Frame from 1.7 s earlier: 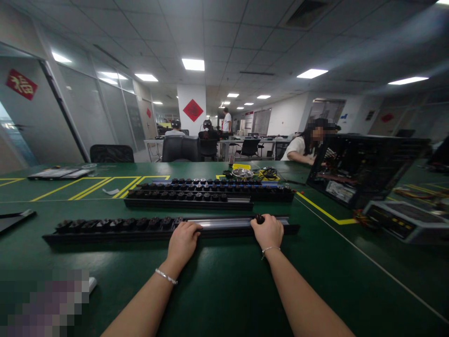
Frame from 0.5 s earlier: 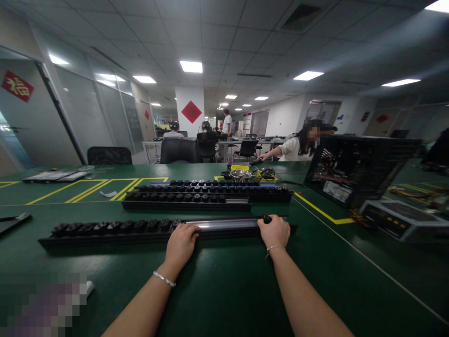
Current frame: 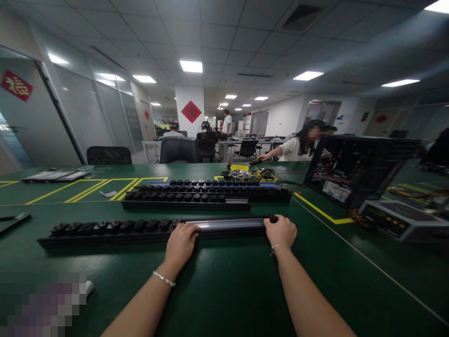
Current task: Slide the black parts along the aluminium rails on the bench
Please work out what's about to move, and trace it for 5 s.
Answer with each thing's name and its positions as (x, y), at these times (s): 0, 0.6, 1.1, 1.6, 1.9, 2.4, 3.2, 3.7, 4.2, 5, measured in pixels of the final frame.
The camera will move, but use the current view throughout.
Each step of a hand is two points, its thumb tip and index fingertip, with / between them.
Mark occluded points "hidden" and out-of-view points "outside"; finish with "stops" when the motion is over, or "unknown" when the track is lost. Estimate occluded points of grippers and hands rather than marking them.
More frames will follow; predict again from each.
small black plastic part: (273, 220) (278, 219) (282, 219) (283, 220) (285, 219) (287, 219) (290, 219) (295, 219) (309, 222) (318, 227)
left hand: (196, 233)/(200, 230) (195, 233)/(200, 230) (195, 233)/(200, 231) (195, 233)/(200, 230) (195, 233)/(200, 230) (195, 233)/(200, 230) (195, 233)/(200, 230) (195, 233)/(200, 230) (195, 233)/(200, 231) (179, 224)/(172, 219)
right hand: (268, 218)/(273, 218) (274, 218)/(280, 217) (277, 218)/(283, 217) (279, 218)/(285, 217) (280, 218)/(286, 216) (281, 218)/(285, 217) (285, 218)/(289, 216) (290, 219)/(293, 217) (303, 221)/(308, 221) (286, 213)/(287, 218)

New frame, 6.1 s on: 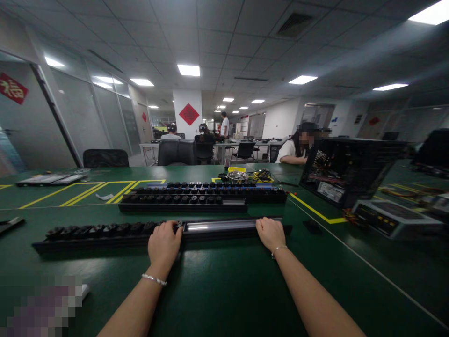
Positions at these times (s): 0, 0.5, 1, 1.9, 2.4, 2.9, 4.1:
small black plastic part: (179, 227) (183, 225) (187, 225) (195, 225) (201, 225) (205, 224) (211, 224)
left hand: (180, 227)/(175, 225) (184, 227)/(180, 224) (187, 228)/(183, 223) (191, 231)/(191, 228) (194, 234)/(197, 229) (195, 236)/(200, 229) (197, 240)/(203, 228)
right hand: (257, 220)/(259, 230) (257, 219)/(258, 230) (257, 219)/(259, 229) (257, 219)/(258, 231) (240, 227)/(237, 220) (223, 241)/(213, 228) (225, 240)/(215, 229)

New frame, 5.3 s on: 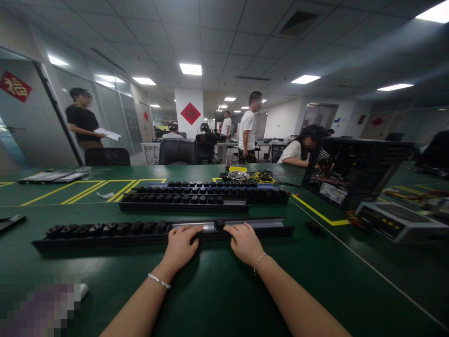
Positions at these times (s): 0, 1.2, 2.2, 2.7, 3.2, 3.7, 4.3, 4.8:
small black plastic part: (220, 224) (231, 223) (241, 222) (244, 223) (247, 223) (251, 223) (256, 222) (264, 221)
right hand: (233, 239)/(223, 230) (232, 228)/(235, 225) (239, 223)/(241, 220) (242, 223)/(244, 221) (246, 223)/(247, 221) (249, 222)/(251, 222) (255, 222)/(256, 223) (262, 222)/(264, 223)

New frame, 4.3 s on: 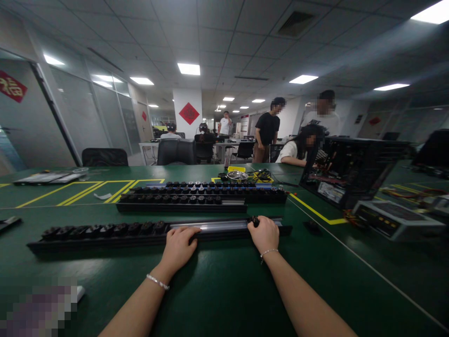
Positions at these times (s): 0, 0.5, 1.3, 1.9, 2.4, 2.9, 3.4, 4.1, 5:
small black plastic part: (255, 222) (262, 221) (272, 220) (278, 220) (283, 220) (285, 220) (289, 220) (298, 221) (309, 225)
left hand: (194, 239)/(201, 230) (194, 239)/(201, 230) (194, 239)/(201, 230) (194, 239)/(201, 230) (194, 239)/(200, 230) (194, 239)/(201, 230) (193, 239)/(200, 230) (193, 239)/(200, 230) (174, 228)/(173, 220)
right hand: (253, 222)/(255, 223) (260, 221)/(262, 223) (270, 220)/(273, 221) (275, 220)/(279, 219) (280, 220)/(283, 219) (281, 219)/(285, 218) (286, 219)/(288, 218) (296, 220)/(298, 219) (309, 227)/(313, 220)

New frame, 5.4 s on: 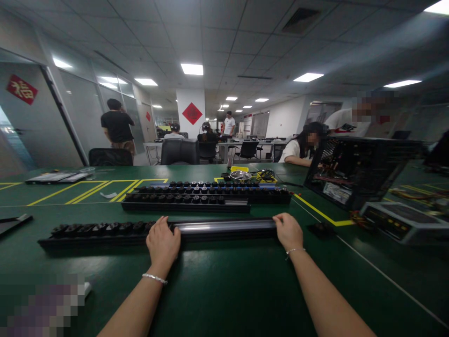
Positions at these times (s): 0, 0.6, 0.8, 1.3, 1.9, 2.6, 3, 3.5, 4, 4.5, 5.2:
small black plastic part: (170, 227) (169, 224) (168, 224) (173, 224) (174, 226) (179, 226) (182, 226) (184, 225) (186, 226) (191, 225) (196, 226)
left hand: (174, 227)/(167, 217) (169, 226)/(165, 218) (169, 226)/(164, 218) (175, 225)/(169, 217) (175, 228)/(168, 222) (181, 227)/(174, 221) (183, 227)/(178, 223) (186, 228)/(181, 224) (189, 228)/(180, 225) (187, 228)/(184, 228) (187, 232)/(190, 229)
right hand: (278, 217)/(277, 221) (265, 220)/(267, 232) stops

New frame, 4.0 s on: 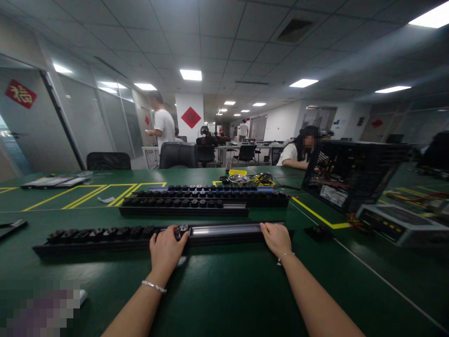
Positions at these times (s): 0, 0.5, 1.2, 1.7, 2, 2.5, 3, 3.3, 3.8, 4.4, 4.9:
small black plastic part: (184, 230) (188, 229) (194, 230) (197, 230) (199, 229) (202, 229) (205, 228) (208, 228) (211, 228) (217, 227) (223, 227)
left hand: (186, 232)/(178, 229) (185, 232)/(182, 232) (185, 236)/(188, 233) (186, 238)/(190, 233) (187, 239)/(192, 234) (189, 241)/(195, 234) (191, 244)/(199, 234) (193, 246)/(201, 234) (194, 245)/(200, 233) stops
right hand: (262, 224)/(265, 236) (261, 224)/(264, 236) (261, 224)/(263, 236) (261, 224)/(263, 236) (261, 224)/(264, 236) (251, 227)/(248, 228) (220, 246)/(210, 233) (221, 245)/(211, 233) (223, 244)/(214, 234) (229, 243)/(220, 234) (235, 242)/(226, 234)

